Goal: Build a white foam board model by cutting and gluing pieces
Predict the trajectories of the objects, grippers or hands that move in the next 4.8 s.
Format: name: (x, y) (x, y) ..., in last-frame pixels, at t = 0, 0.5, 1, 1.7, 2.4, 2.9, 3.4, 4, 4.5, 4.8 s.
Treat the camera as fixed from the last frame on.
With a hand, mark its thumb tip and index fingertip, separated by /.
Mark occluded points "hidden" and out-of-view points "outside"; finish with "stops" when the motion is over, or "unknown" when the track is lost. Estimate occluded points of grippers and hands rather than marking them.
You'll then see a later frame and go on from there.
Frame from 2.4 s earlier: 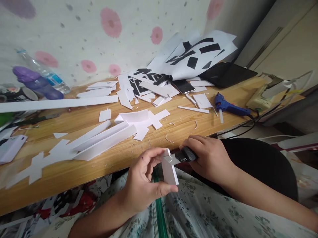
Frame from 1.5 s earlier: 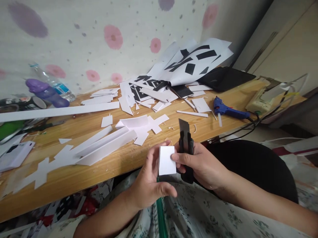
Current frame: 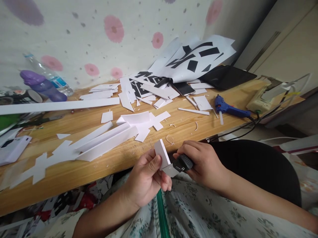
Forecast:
small white foam board rectangle: (162, 155) (166, 160) (168, 167) (168, 162) (161, 157) (166, 173) (169, 182) (170, 188) (149, 168) (144, 167)
black utility knife: (182, 163) (183, 162) (181, 159) (190, 136) (186, 154) (180, 163) (179, 163) (179, 161) (192, 121) (188, 122)
left hand: (161, 155)/(164, 165) (164, 161)/(171, 169) (166, 165)/(176, 174) (170, 164)/(169, 167) (161, 150)/(159, 149) (160, 163)/(164, 168) (164, 170)/(164, 177) (168, 177)/(170, 186) (154, 162)/(146, 163) (148, 162)/(142, 171)
right hand: (177, 156)/(180, 160) (177, 153)/(181, 159) (178, 152)/(180, 155) (176, 143)/(179, 150) (169, 165)/(176, 171) (176, 161)/(177, 161) (174, 158)/(177, 161) (172, 157)/(175, 159) (189, 125)/(192, 121) (183, 127)/(181, 117)

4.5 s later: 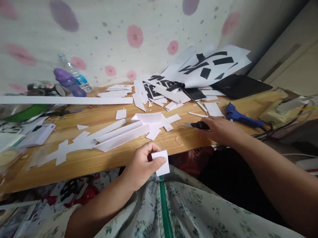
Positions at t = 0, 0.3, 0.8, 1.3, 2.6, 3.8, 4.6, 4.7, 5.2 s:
small white foam board rectangle: (161, 163) (156, 161) (155, 131) (149, 128) (144, 125) (144, 126) (144, 126) (144, 126) (149, 130)
black utility knife: (203, 126) (200, 126) (212, 126) stops
left hand: (167, 158)/(159, 158) (160, 158)/(154, 165) (141, 142)/(144, 138) (142, 139)/(145, 136) (142, 137)/(144, 140) (141, 138)/(143, 140) (140, 135)/(142, 134) (139, 133)/(141, 129) (144, 136)/(147, 134)
right hand: (199, 129)/(201, 126) (193, 130)/(192, 121) (159, 130)/(162, 134) (153, 124)/(150, 127) (148, 126)/(142, 129) (149, 126)/(147, 128) (148, 127)/(144, 128) (148, 127)/(144, 127) (153, 126)/(148, 129)

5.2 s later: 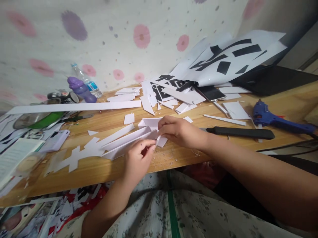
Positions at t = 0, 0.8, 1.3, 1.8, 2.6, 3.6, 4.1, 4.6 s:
small white foam board rectangle: (158, 138) (188, 149) (192, 131) (189, 127) (188, 129) (186, 132) (189, 131) (190, 132)
black utility knife: (238, 133) (226, 132) (233, 122) (208, 138) (208, 138) (217, 138) (210, 140) (213, 140)
left hand: (153, 145)/(156, 143) (190, 151)/(187, 159) (193, 131)/(186, 140) (183, 129)/(189, 134) (183, 131)/(189, 133) (186, 132)/(188, 138) (184, 132)/(181, 143) (187, 133)/(190, 137)
right hand: (162, 134)/(157, 138) (234, 138)/(227, 129) (236, 133)/(229, 125) (207, 142)/(202, 138) (208, 143)/(204, 137) (218, 140)/(216, 142) (209, 144)/(209, 146) (215, 144)/(209, 140)

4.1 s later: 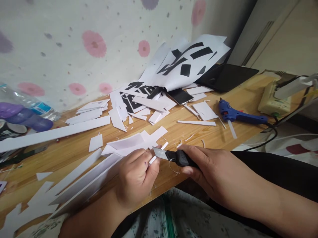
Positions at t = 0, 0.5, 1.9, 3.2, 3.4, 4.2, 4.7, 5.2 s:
small white foam board rectangle: (158, 153) (160, 154) (153, 147) (158, 151) (158, 151) (157, 152) (154, 149) (151, 146)
black utility knife: (183, 158) (187, 156) (191, 140) (181, 156) (180, 157) (187, 151) (194, 137) (191, 137)
left hand: (153, 156)/(151, 172) (157, 157)/(162, 159) (152, 148)/(146, 166) (153, 155)/(158, 159) (152, 155)/(154, 166) (154, 156)/(160, 146) (150, 150)/(149, 169) (152, 147)/(148, 163)
right hand: (183, 165)/(184, 164) (189, 163)/(184, 156) (190, 144)/(184, 130) (182, 162)/(178, 155) (181, 164)/(177, 156) (186, 156)/(183, 151) (193, 141)/(193, 137) (190, 140)/(188, 133)

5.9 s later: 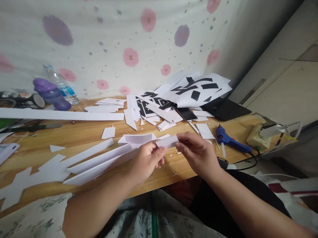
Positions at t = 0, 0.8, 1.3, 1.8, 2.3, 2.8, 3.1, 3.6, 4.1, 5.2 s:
small white foam board rectangle: (167, 141) (137, 154) (136, 152) (135, 152) (135, 153) (136, 151) (137, 151) (137, 154) stops
left hand: (166, 147)/(166, 154) (123, 170)/(130, 161) (127, 163)/(134, 157) (127, 164)/(134, 160) (129, 163)/(133, 161) (130, 163)/(135, 155) (130, 162)/(136, 155) (127, 164)/(135, 155) (126, 166)/(136, 154) (127, 167)/(134, 156)
right hand: (176, 142)/(173, 140) (144, 150)/(139, 152) (144, 148)/(138, 151) (143, 148)/(138, 151) (142, 149)/(137, 151) (142, 149)/(136, 152) (141, 150)/(137, 149) (140, 152)/(135, 152) stops

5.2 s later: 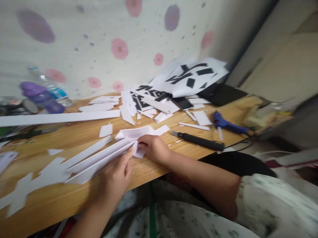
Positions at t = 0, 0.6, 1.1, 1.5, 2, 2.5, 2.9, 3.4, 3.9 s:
blue hot glue gun: (227, 124) (231, 113) (234, 104) (170, 133) (164, 136) stops

